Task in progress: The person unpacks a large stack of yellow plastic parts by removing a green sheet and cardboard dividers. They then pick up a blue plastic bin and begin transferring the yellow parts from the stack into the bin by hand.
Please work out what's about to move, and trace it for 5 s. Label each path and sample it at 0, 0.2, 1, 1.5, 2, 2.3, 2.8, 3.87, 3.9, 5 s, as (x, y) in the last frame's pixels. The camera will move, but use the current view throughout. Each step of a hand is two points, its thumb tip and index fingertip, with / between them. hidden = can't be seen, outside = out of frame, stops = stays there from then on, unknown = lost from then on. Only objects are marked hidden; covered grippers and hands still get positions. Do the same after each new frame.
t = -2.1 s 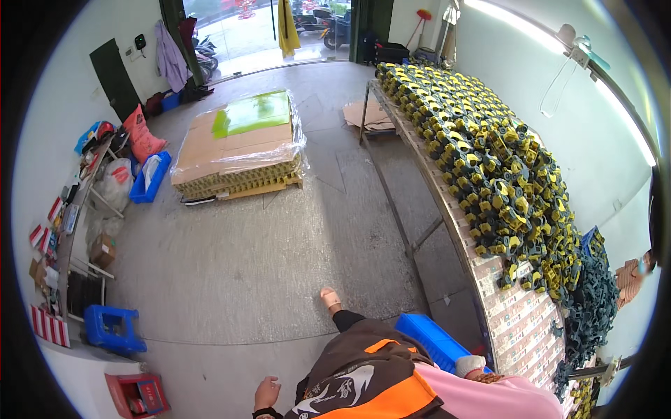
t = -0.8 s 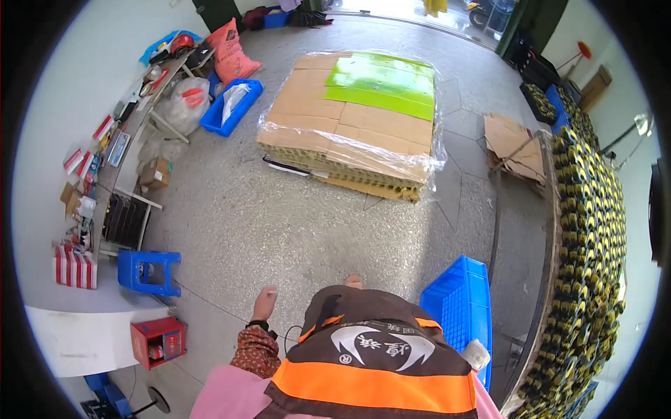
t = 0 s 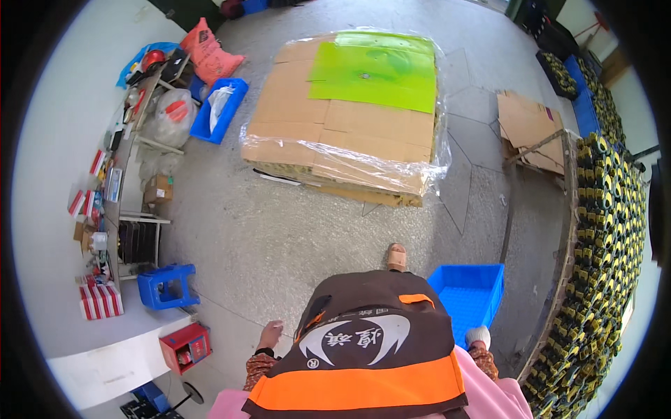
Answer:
empty blue plastic bin: (464, 299) (465, 290) (494, 239) (502, 211) (498, 218) (491, 223) (486, 220) (481, 216) (482, 216) (501, 172)
left hand: (282, 327)/(281, 321) (281, 306)/(279, 300) (298, 189)/(298, 186) (347, 220)/(343, 216) (437, 166)/(434, 159) (427, 179)/(422, 173) (444, 172)/(437, 168) (431, 175)/(426, 169) (428, 176)/(422, 169) (393, 119)/(393, 128)
right hand: (471, 335)/(473, 336) (481, 316)/(485, 317) (518, 265)/(523, 259) (536, 221)/(538, 216) (528, 223)/(532, 216) (522, 232)/(526, 224) (523, 229)/(525, 226) (517, 242)/(516, 244) (518, 242)/(517, 243) (530, 149)/(528, 149)

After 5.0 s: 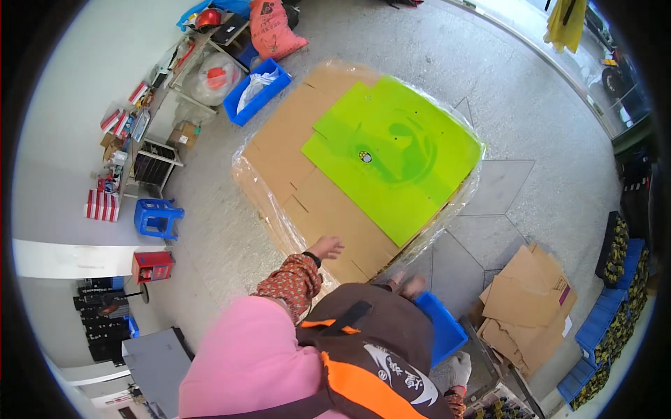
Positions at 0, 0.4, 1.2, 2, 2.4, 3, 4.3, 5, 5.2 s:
glossy green sheet: (393, 155) (393, 155) (393, 158) (373, 203) (493, 266) (607, 329) (577, 321) (586, 271) (586, 271)
left hand: (340, 237)/(341, 241) (361, 221)/(359, 226) (377, 209)/(377, 206) (360, 230)/(373, 215) (474, 260)/(477, 261) (612, 291)/(603, 288) (316, 239)/(310, 238) (394, 245)/(388, 241) (372, 258)/(370, 261)
right hand: (455, 358)/(457, 354) (449, 343)/(451, 338) (440, 337)/(442, 333) (465, 275)/(446, 258) (511, 339)/(514, 324) (554, 376)/(561, 353) (546, 298)/(541, 293) (539, 285)/(536, 282) (549, 259)/(547, 257)

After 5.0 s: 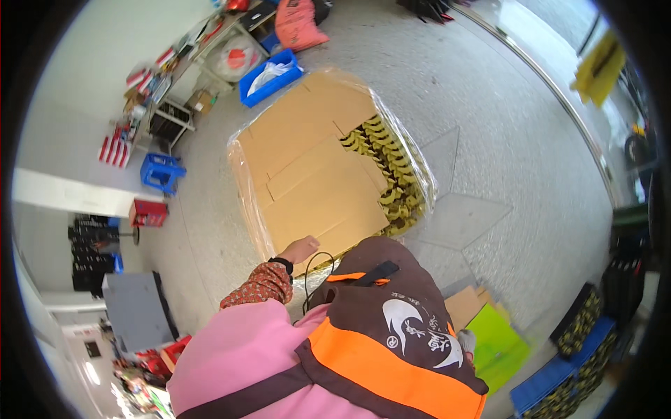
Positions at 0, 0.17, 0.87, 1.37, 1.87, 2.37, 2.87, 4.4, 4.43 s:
left hand: (317, 249)/(316, 244) (301, 254)/(301, 256) (349, 277)/(346, 278) (412, 240)/(407, 241) (392, 221)/(388, 224) (388, 122)/(381, 131) (441, 166)/(435, 172) (380, 135)/(384, 139) (377, 133)/(382, 139)
right hand: (460, 330)/(460, 326) (475, 310)/(475, 307) (521, 225)/(519, 224) (546, 189)/(543, 189) (531, 172)/(529, 175) (518, 151)/(518, 157) (463, 30)/(461, 29) (388, 109)/(385, 115) (390, 108)/(388, 115)

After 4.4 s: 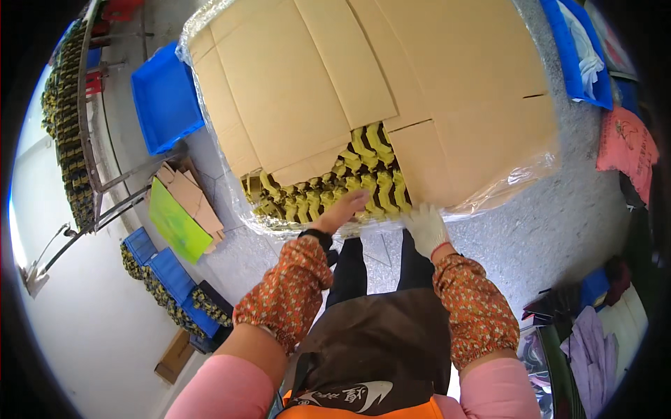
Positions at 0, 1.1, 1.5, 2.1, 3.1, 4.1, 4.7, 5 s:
flattened brown cardboard sheet: (467, 96) (469, 111) (484, 135) (485, 151) (475, 159) (483, 171) (542, 135) (553, 147)
torn brown cardboard sheet: (294, 82) (294, 82) (294, 82) (294, 82) (275, 86) (296, 88) (442, 243) (470, 241)
left hand: (366, 198)/(368, 193) (397, 178)/(397, 161) (374, 200)/(383, 189) (384, 253)/(394, 254) (286, 176)/(290, 186) (301, 178)/(312, 175) (460, 337)/(454, 352) (457, 338)/(447, 350)
right hand: (417, 227)/(410, 216) (511, 234)/(507, 222) (543, 276)/(537, 254) (543, 339)/(538, 330) (523, 334)/(524, 327) (521, 320)/(518, 311) (492, 325)/(496, 311) (475, 329)/(479, 316)

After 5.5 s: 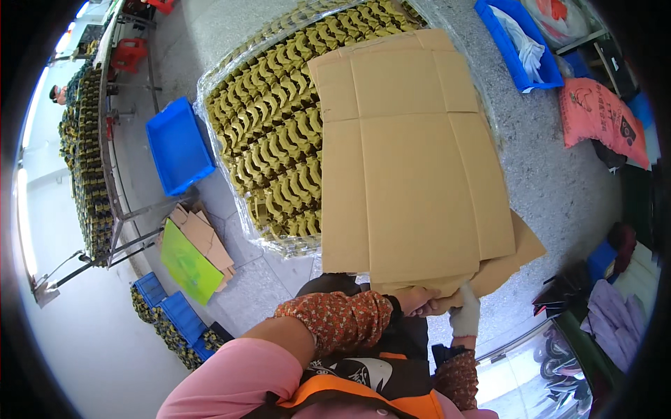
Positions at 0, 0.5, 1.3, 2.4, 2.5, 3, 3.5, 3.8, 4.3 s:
flattened brown cardboard sheet: (503, 246) (462, 200) (521, 138) (236, 207) (232, 216) (205, 254) (197, 254) (194, 248) (194, 248)
torn brown cardboard sheet: (414, 173) (420, 175) (507, 130) (211, 234) (211, 240) (194, 265) (190, 258) (191, 248) (191, 248)
left hand: (439, 291)/(432, 307) (317, 199)/(312, 193) (379, 196)/(407, 195) (180, 363)/(180, 352) (177, 360)/(178, 351) (153, 350)/(154, 344) (170, 325)/(171, 320) (188, 309)/(191, 305) (203, 312)/(204, 306)
right hand: (459, 288)/(460, 279) (491, 292)/(488, 281) unknown

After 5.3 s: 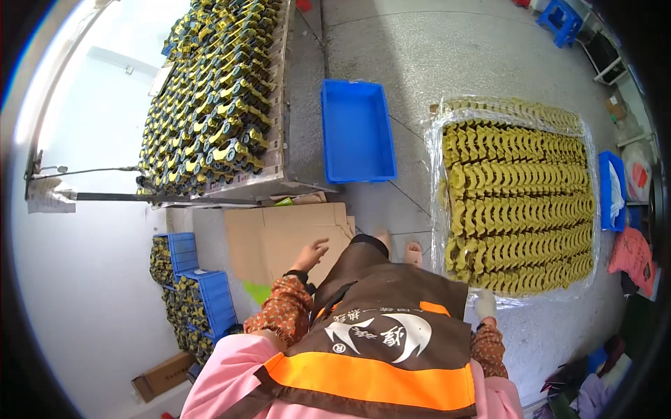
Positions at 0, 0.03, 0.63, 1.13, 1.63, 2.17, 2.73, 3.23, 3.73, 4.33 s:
empty blue plastic bin: (358, 131) (358, 131) (358, 131) (358, 131) (351, 131) (380, 97) (414, 24) (479, 28) (504, 65) (540, 138)
left hand: (327, 246)/(328, 238) (330, 241)/(331, 233) (337, 156)/(335, 150) (343, 149)/(326, 142) (326, 150)/(319, 150) (366, 101)/(360, 102) (367, 11)/(356, 6) (458, 18)/(448, 14) (497, 48)/(491, 40) (537, 109)/(535, 100)
right hand: (477, 297)/(476, 294) (480, 299)/(479, 296) (445, 293)/(447, 291) (443, 266)/(444, 267) (447, 253)/(449, 253) (448, 231)/(449, 231) (446, 128)/(442, 137) (470, 94)/(452, 89) (436, 103)/(435, 105) (459, 152)/(460, 154)

